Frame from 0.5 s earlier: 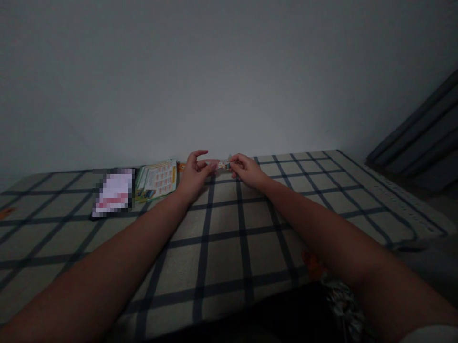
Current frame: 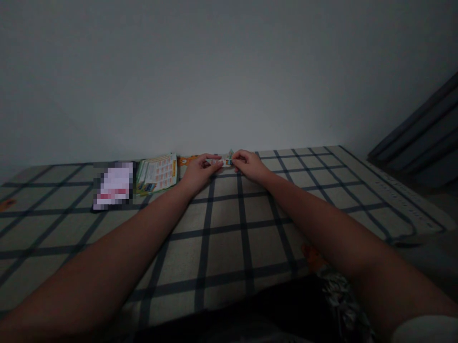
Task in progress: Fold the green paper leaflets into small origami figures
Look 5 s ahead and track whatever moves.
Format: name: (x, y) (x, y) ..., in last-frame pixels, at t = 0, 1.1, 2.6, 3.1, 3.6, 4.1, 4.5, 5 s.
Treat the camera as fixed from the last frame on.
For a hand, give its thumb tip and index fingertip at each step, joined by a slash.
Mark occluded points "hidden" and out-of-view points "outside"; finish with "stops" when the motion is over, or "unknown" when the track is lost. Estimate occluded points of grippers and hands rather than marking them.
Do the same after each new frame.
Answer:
left hand: (224, 163)/(221, 160) (226, 164)/(221, 172) (218, 155)/(216, 174) (222, 160)/(218, 174) (220, 158)/(219, 174) (214, 156)/(219, 175) (220, 160)/(220, 174) (225, 164)/(221, 171)
right hand: (232, 161)/(232, 162) (226, 168)/(228, 171) (224, 171)/(225, 175) (223, 170)/(227, 176) (224, 172)/(228, 176) stops

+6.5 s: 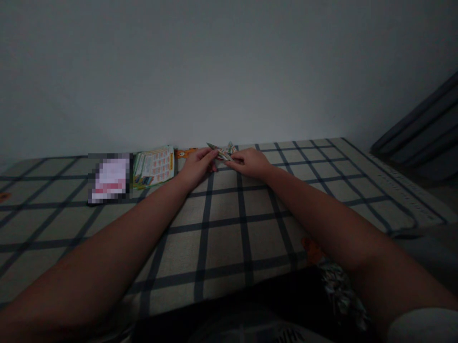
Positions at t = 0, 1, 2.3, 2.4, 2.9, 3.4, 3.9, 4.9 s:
small folded paper origami figure: (222, 154) (225, 162) (226, 164) (226, 164) (224, 162) (220, 154) (243, 139) (226, 148)
left hand: (220, 151)/(219, 159) (222, 162)/(221, 170) (223, 165)/(222, 172) (223, 165)/(222, 172) (222, 162)/(218, 169) (217, 158)/(213, 168) (225, 163)/(225, 165) (224, 168)/(227, 158)
right hand: (226, 163)/(234, 167) (226, 161)/(232, 170) (230, 164)/(232, 168) (230, 164)/(232, 168) (228, 159)/(232, 163) (222, 167)/(218, 164) (245, 144)/(243, 143) (233, 155)/(231, 154)

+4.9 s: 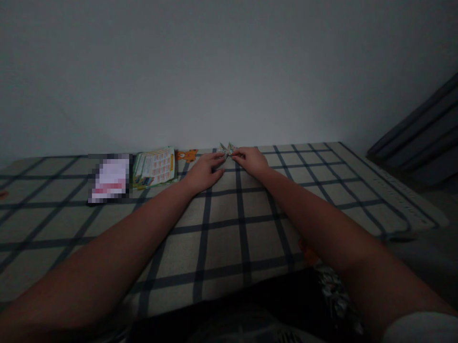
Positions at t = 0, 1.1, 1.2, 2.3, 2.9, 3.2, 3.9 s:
small folded paper origami figure: (225, 151) (209, 148) stops
small folded paper origami figure: (232, 147) (231, 149) (229, 148) (221, 148) stops
left hand: (223, 170)/(227, 160) (218, 167)/(217, 160) (218, 167)/(216, 160) (215, 167)/(215, 159) (216, 163)/(218, 162) (217, 163)/(219, 162) (220, 165)/(223, 163)
right hand: (233, 157)/(231, 156) (232, 157)/(229, 155) (230, 156)/(228, 155) (224, 157)/(220, 155) (224, 156)/(223, 153) (223, 154)/(223, 157) (221, 153)/(222, 153)

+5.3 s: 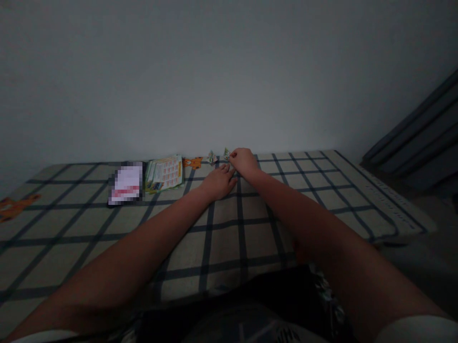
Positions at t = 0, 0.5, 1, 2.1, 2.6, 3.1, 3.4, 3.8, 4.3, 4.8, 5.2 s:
green printed paper leaflet: (165, 173) (165, 173) (165, 173) (165, 173) (165, 173) (167, 168) (194, 158) (228, 153) (232, 161) (222, 155) (226, 154)
left hand: (236, 179)/(236, 171) (235, 181)/(238, 176) (224, 176)/(224, 176) (222, 174)/(221, 175) (194, 171)/(183, 170) (189, 169)/(183, 171) (197, 160)/(192, 165) (238, 171)/(238, 165) (224, 163)/(225, 160) (214, 157)/(216, 155) (224, 159)/(221, 156)
right hand: (230, 157)/(229, 159) (221, 159)/(221, 160) (229, 164)/(228, 161) (224, 165)/(227, 161) (221, 165)/(226, 164) (219, 172)/(221, 175) (216, 163)/(216, 168) (233, 152)/(231, 155) (236, 155)/(234, 156) (232, 161)/(231, 160) (236, 156)/(238, 156)

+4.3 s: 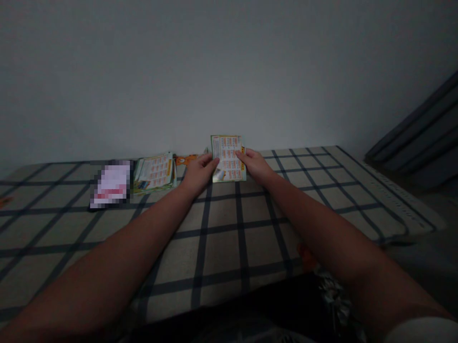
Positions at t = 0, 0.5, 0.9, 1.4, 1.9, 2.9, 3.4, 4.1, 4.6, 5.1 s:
green printed paper leaflet: (229, 158) (217, 153) (223, 150) (222, 156) (223, 157) (224, 158) (224, 162) (234, 172) stops
left hand: (220, 160)/(222, 158) (210, 154)/(212, 152) (221, 156)/(218, 153) (221, 157)/(220, 156) (221, 159)/(222, 158) (221, 160)/(222, 159) (214, 154)/(221, 157) (227, 171)/(226, 171) stops

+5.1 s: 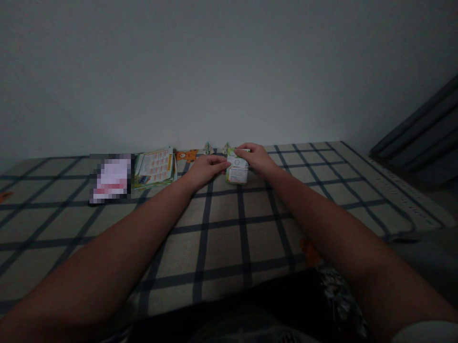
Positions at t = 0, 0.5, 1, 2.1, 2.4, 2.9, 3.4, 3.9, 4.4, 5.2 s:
green printed paper leaflet: (237, 166) (230, 158) (231, 157) (228, 155) (230, 154) (232, 151) (228, 146) (225, 144) (223, 142) (220, 146)
left hand: (231, 165)/(229, 167) (223, 156)/(220, 159) (224, 156)/(222, 159) (221, 154)/(219, 158) (223, 153)/(222, 157) (226, 157)/(222, 162) (222, 153)/(219, 158) (220, 151)/(215, 157) (218, 150)/(214, 156) (218, 151)/(215, 153)

